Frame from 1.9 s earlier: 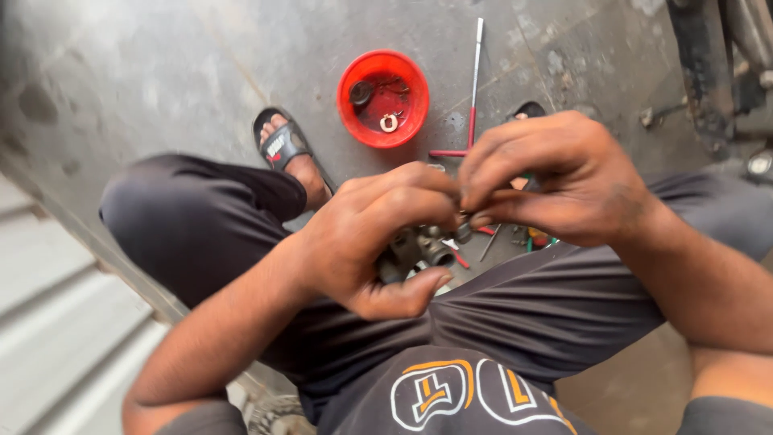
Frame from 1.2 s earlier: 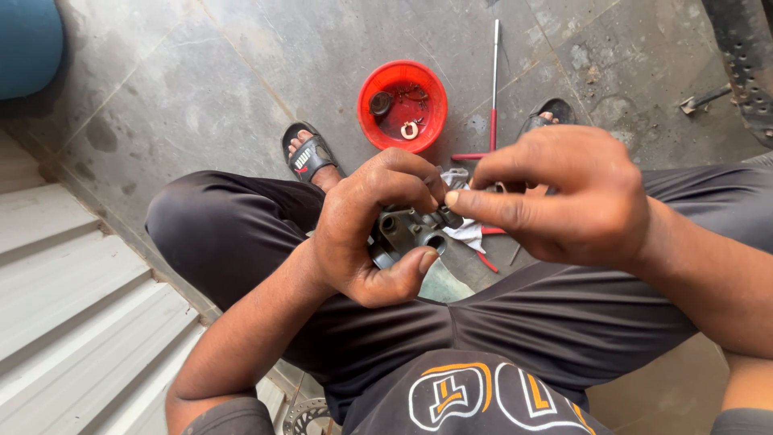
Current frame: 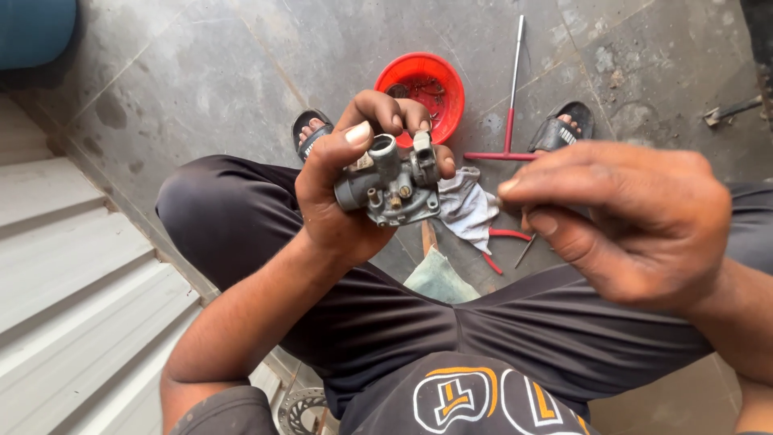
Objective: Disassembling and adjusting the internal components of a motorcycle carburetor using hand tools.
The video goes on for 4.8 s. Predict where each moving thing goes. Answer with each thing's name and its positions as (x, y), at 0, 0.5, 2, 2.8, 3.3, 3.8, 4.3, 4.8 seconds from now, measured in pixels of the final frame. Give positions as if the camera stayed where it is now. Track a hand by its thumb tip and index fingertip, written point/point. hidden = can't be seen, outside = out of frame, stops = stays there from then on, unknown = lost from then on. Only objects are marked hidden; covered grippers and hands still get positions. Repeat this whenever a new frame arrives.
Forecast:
grey metal carburetor body: (391, 185) (402, 198) (407, 181) (404, 175) (403, 90) (410, 103) stops
small metal bolt: hidden (496, 202) (432, 175) hidden hidden hidden hidden hidden
left hand: (360, 142)/(388, 144) (370, 148)/(405, 150) (384, 141)/(422, 129) (408, 154)/(424, 125) (404, 61)/(415, 42) (404, 78)/(417, 54) (395, 81)/(411, 55) (381, 69)/(406, 44)
right hand: (526, 211)/(523, 188) (510, 193)/(492, 162) (452, 189)/(448, 185) (443, 140)/(464, 145) (442, 58)/(456, 62) (449, 49)/(457, 86) (443, 53)/(451, 92) (460, 31)/(465, 91)

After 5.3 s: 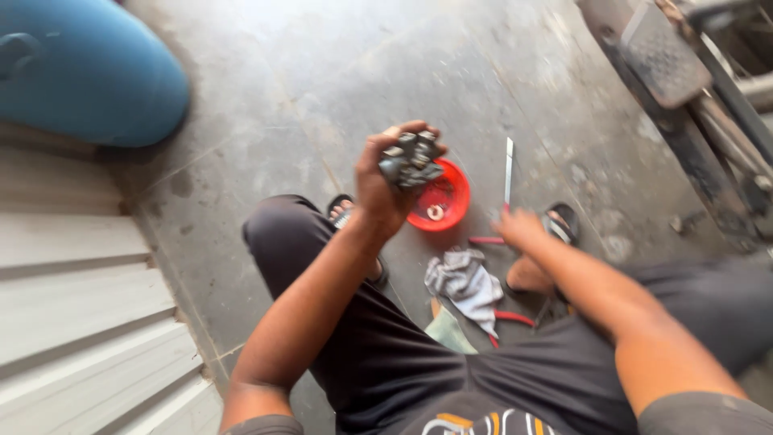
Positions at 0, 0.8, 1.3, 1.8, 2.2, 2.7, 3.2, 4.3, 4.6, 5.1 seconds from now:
grey metal carburetor body: (411, 161) (410, 136) (403, 143) (390, 143) (390, 139) (396, 135) (387, 138) (381, 136) (380, 138) (383, 142)
red T-handle socket wrench: (507, 199) (472, 202) (616, 103) (602, 129) (597, 109) (571, 117) (555, 134) (563, 126) (543, 140) (599, 141)
left hand: (391, 135)/(421, 124) (383, 109)/(412, 95) (375, 124)/(401, 114) (362, 120)/(387, 114) (363, 117)/(389, 109) (367, 112)/(398, 104) (361, 118)/(388, 104) (355, 117)/(382, 104) (354, 115)/(380, 105) (359, 117)/(387, 111)
right hand: (503, 227)/(493, 223) (495, 198)/(492, 196) (641, 105)/(643, 98) (695, 186)/(683, 158) (686, 160)/(692, 110) (605, 177)/(656, 124) (561, 211)/(553, 189) (557, 215)/(560, 174) (508, 224)/(545, 178) (601, 244)/(609, 155)

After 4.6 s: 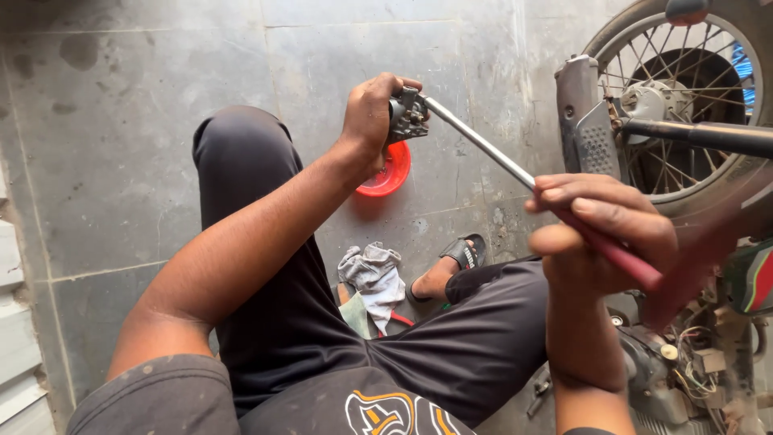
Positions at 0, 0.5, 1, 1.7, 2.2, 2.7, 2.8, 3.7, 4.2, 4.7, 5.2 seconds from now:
grey metal carburetor body: (407, 116) (411, 121) (401, 117) (361, 90) (364, 95) (359, 88) (360, 86) (356, 136) (377, 167) (380, 143) (389, 102)
red T-handle socket wrench: (536, 187) (570, 206) (533, 208) (536, 166) (548, 165) (533, 169) (533, 177) (669, 145) (626, 162) (619, 160) (570, 172)
left hand: (398, 82)/(422, 87) (403, 85)/(428, 95) (393, 81)/(414, 94) (360, 53)/(367, 56) (364, 60)/(379, 64) (366, 60)/(378, 62) (369, 61)/(380, 61) (337, 76)/(366, 106) (370, 109)/(377, 149) (364, 86)/(381, 120) (377, 67)/(392, 67)
right hand: (551, 227)/(599, 200) (627, 269)/(660, 201) (617, 281)/(676, 257) (587, 196)/(600, 181) (617, 180)/(594, 196) (574, 191)/(552, 199) (573, 200)/(548, 205) (709, 189)/(675, 216) (672, 192)/(654, 224) (664, 190)/(653, 220) (641, 186)/(632, 215)

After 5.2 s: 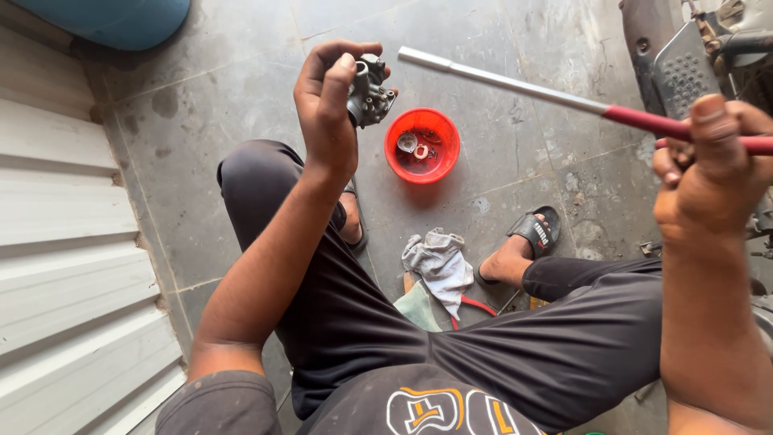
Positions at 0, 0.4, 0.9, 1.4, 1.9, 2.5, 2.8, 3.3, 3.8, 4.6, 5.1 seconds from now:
grey metal carburetor body: (368, 92) (368, 87) (348, 83) (358, 75) (408, 125) (438, 174) (413, 144) (386, 113) (423, 127) (418, 147) (394, 115)
red T-handle socket wrench: (606, 111) (582, 109) (554, 111) (570, 106) (576, 160) (571, 190) (568, 130) (591, 121) (621, 104) (625, 121) (578, 111)
left hand: (344, 60)/(362, 53) (350, 60)/(364, 50) (348, 69)/(345, 30) (327, 45)/(358, 30) (394, 82)/(415, 97) (436, 133)/(455, 157) (404, 105)/(421, 123) (370, 72)/(389, 79) (410, 90)/(431, 100) (411, 111)/(428, 122) (378, 83)/(390, 87)
right hand: (705, 110)/(701, 148) (678, 99)/(671, 142) (645, 94)/(597, 146) (666, 106)/(654, 130) (697, 266)/outside outside/(693, 193) (756, 148)/(687, 113) (703, 94)/(713, 78) outside (758, 106)/(750, 80) (725, 81)/(700, 59)

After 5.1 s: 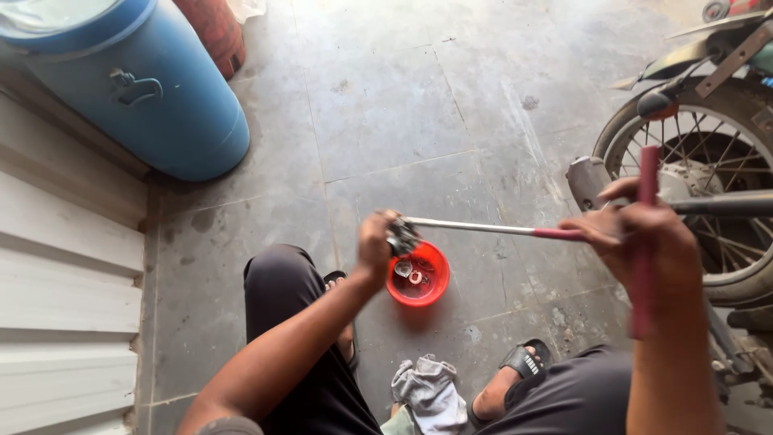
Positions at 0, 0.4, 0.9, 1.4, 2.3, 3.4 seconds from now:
grey metal carburetor body: (401, 236) (412, 244) (417, 254) (410, 258) (405, 227) (420, 261)
red T-handle socket wrench: (534, 232) (560, 220) (562, 250) (569, 264) (577, 279) (445, 282)
left hand: (390, 212)/(399, 215) (399, 216)/(412, 221) (397, 227)/(415, 235) (403, 255)/(398, 225) (386, 212)/(410, 193) (402, 222)/(422, 241)
right hand: (626, 214)/(607, 200) (677, 224)/(689, 199) (712, 212)/(674, 222) unknown

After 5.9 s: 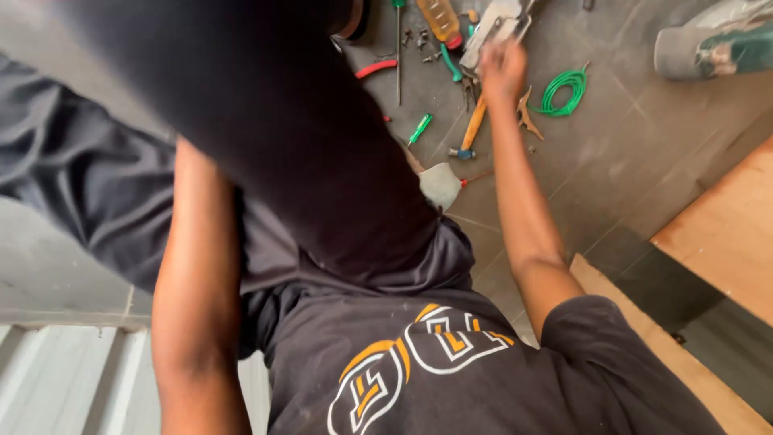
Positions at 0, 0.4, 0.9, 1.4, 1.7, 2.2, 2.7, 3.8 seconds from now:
grey metal carburetor body: hidden hidden hidden hidden outside (266, 74) (293, 105) (281, 106)
green-handled screwdriver: (414, 137) (414, 137) (426, 119) (471, 95) (512, 73) outside (300, 58) (280, 90)
left hand: outside outside (75, 81)/(103, 55) outside/(231, 21) (296, 26)/outside (300, 114)/(240, 20) (316, 139)/(267, 57) (296, 127)/(254, 64)
right hand: (489, 48)/(500, 42) (422, 82)/(430, 82) (424, 100)/(441, 102) (421, 37)/(429, 36) (432, 47)/(439, 42) (499, 90)/(508, 78) (221, 37)/(243, 3) (205, 90)/(262, 64)

